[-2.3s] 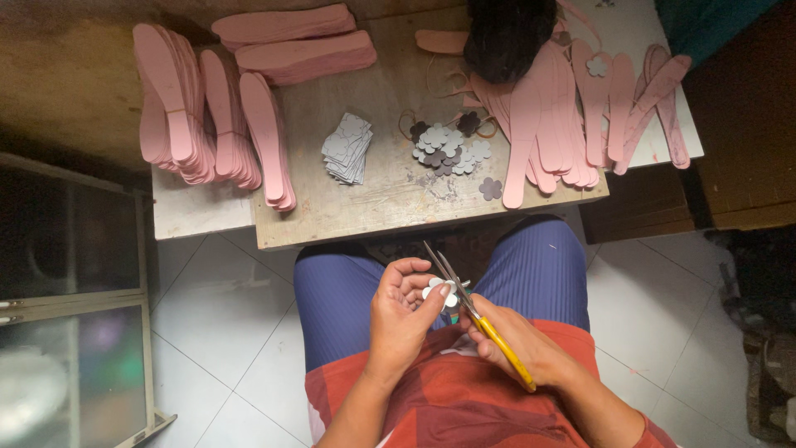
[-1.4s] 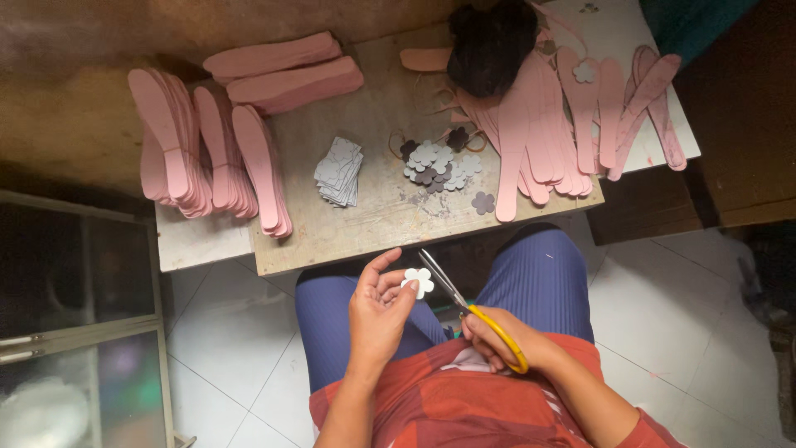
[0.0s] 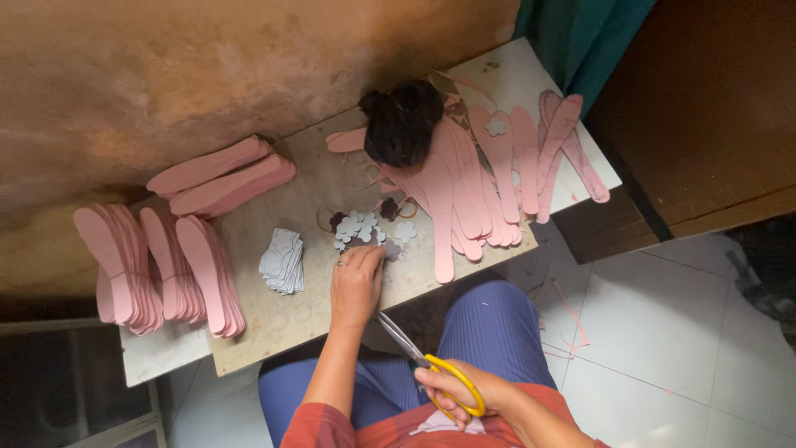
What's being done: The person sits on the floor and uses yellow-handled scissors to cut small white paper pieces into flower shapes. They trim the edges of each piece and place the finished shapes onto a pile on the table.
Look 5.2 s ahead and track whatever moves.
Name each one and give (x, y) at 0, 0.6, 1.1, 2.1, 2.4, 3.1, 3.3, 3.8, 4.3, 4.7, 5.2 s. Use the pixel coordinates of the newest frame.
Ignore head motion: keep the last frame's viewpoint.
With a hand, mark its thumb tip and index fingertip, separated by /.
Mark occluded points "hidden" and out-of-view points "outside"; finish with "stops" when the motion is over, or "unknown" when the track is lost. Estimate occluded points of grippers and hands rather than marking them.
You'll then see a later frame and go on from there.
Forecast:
yellow-handled scissors: (425, 361) (514, 144) (503, 113) (426, 275) (424, 278) (428, 277) (426, 280) (424, 288) (426, 294) (467, 353) (451, 335)
left hand: (383, 259)/(384, 245) (375, 265)/(362, 248) (394, 263)/(352, 238) (381, 245)/(342, 219) (373, 243)/(334, 220) (369, 248)/(330, 213) (374, 256)/(336, 221) (375, 246)/(338, 225) (393, 266)/(366, 225) (368, 245)/(343, 228) (296, 252)/(262, 240)
right hand: (416, 368)/(433, 397) (506, 143)/(522, 130) (493, 116)/(508, 99) (411, 293)/(435, 271) (407, 297)/(431, 269) (423, 293)/(429, 268) (421, 294)/(421, 261) (418, 301)/(414, 259) (416, 304)/(425, 275) (461, 366)/(464, 332) (449, 349)/(455, 321)

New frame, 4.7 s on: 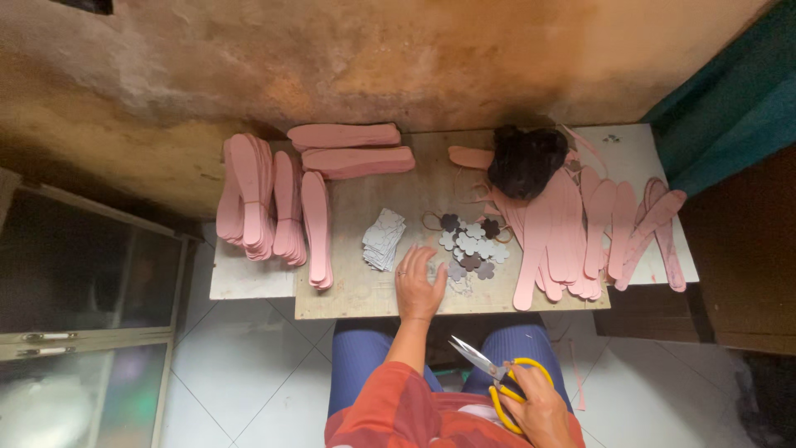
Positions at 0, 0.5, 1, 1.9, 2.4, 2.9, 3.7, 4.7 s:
yellow-handled scissors: (501, 376) (490, 355) (492, 354) (491, 358) (465, 349) (468, 347) (462, 332) (434, 293)
stack of white paper strips: (382, 239) (386, 236) (393, 228) (396, 224) (383, 239) stops
white paper piece with flower outline: hidden hidden hidden (404, 222) (436, 289) (444, 300) (440, 289) (411, 280)
left hand: (453, 252)/(438, 229) (384, 235)/(359, 213) (392, 229)/(366, 206) (400, 215)/(389, 209) (428, 296)/(420, 282) (436, 309)/(428, 296) (431, 290)/(426, 280) (417, 268)/(414, 263)
right hand: (491, 386)/(504, 357) (485, 367)/(496, 344) (484, 363)/(496, 337) (478, 365)/(493, 351) (458, 365)/(441, 351) (461, 364)/(451, 355) (449, 344)/(465, 358) (412, 289)/(426, 318)

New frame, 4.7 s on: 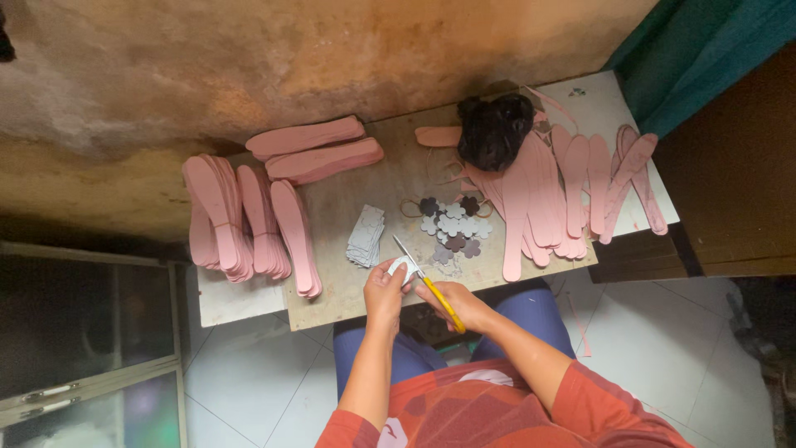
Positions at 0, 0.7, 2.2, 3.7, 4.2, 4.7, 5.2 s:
yellow-handled scissors: (425, 280) (458, 327) (483, 343) (489, 342) (490, 347) (493, 355) (495, 356)
white paper piece with flower outline: (402, 269) (421, 287) (449, 307) (456, 305) (458, 306) (460, 314) (456, 317)
left hand: (406, 256)/(402, 251) (422, 292)/(410, 282) (454, 309)/(440, 297) (460, 317)/(446, 293) (458, 317)/(447, 296) (462, 326)/(444, 291) (450, 320)/(431, 289)
right hand: (403, 280)/(422, 305) (453, 346)/(438, 335) (473, 373)/(475, 353) (493, 376)/(484, 359) (496, 379)/(476, 353) (495, 391)/(481, 358) (494, 391)/(494, 370)

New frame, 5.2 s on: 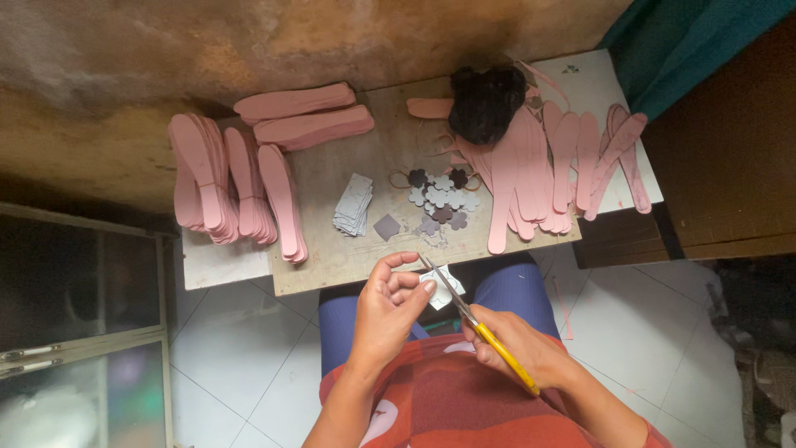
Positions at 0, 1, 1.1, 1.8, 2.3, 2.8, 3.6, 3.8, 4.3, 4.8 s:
white paper piece with flower outline: (439, 286) (458, 295) (457, 295) (460, 303) (453, 303) (446, 299) (434, 295) stops
left hand: (433, 288)/(416, 258) (459, 305)/(453, 287) (459, 305)/(452, 286) (459, 303)/(457, 288) (452, 302)/(448, 284) (448, 297)/(432, 268) (433, 286)/(409, 252) (443, 290)/(416, 254) (445, 295)/(419, 253) (431, 285)/(403, 246)
right hand: (472, 354)/(475, 338) (484, 354)/(449, 300) (483, 354)/(449, 299) (492, 357)/(454, 291) (489, 359)/(452, 308) (481, 352)/(450, 298) (478, 359)/(471, 348) (478, 356)/(469, 340) (484, 357)/(471, 336) (480, 361)/(479, 346)

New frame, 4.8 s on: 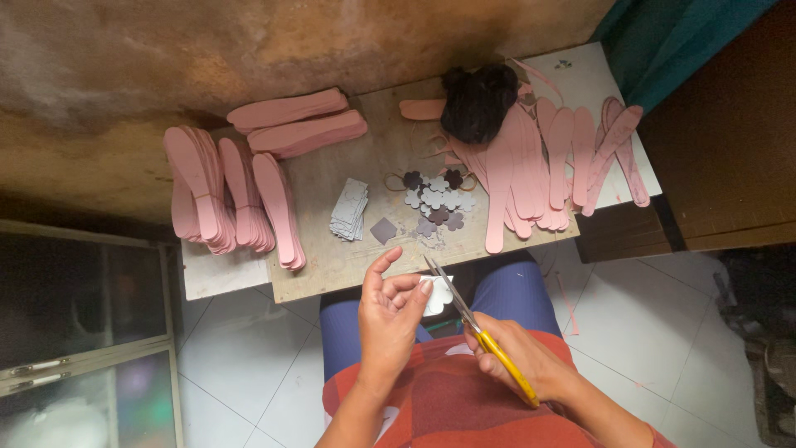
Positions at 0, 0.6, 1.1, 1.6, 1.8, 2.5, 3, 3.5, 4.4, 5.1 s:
white paper piece with flower outline: (435, 294) (443, 294) (439, 294) (441, 293) (447, 297) (461, 300) (459, 300) (457, 304) (451, 308) (446, 302)
left hand: (429, 288)/(400, 249) (445, 299)/(419, 257) (436, 300)/(400, 249) (435, 295)/(406, 252) (440, 299)/(418, 258) (462, 306)/(455, 295) (458, 297)/(455, 284) (455, 302)/(451, 285) (450, 307)/(448, 286) (455, 303)/(439, 269)
right hand: (479, 363)/(480, 347) (483, 367)/(468, 339) (481, 375)/(482, 352) (495, 372)/(470, 354) (490, 366)/(457, 341) (496, 359)/(445, 303) (487, 358)/(453, 299) (493, 359)/(453, 309) (497, 359)/(465, 340) (482, 360)/(454, 311)

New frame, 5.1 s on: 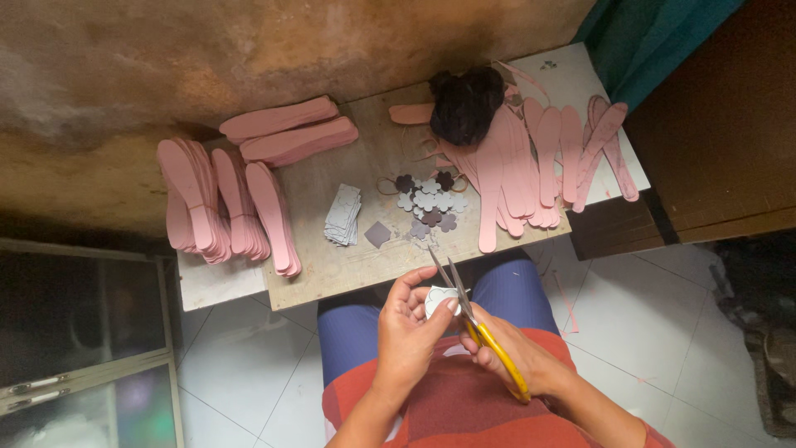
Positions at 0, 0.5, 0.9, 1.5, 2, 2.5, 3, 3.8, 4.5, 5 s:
white paper piece with flower outline: (442, 302) (431, 295) (434, 295) (431, 289) (430, 281) (440, 287) (438, 285) (444, 289) (458, 297) (457, 297)
left hand: (450, 303)/(434, 270) (438, 298)/(419, 265) (441, 296)/(417, 263) (437, 294)/(410, 257) (432, 292)/(401, 256) (445, 297)/(419, 263) (434, 297)/(408, 261) (438, 297)/(413, 262) (460, 305)/(456, 293) (460, 303)/(453, 292)
right hand: (478, 358)/(450, 311) (487, 357)/(471, 346) (476, 357)/(457, 333) (480, 353)/(468, 343) (480, 352)/(469, 341) (480, 358)/(452, 319) (483, 364)/(475, 343) (478, 365)/(473, 343) (496, 353)/(446, 309) (486, 352)/(456, 325)

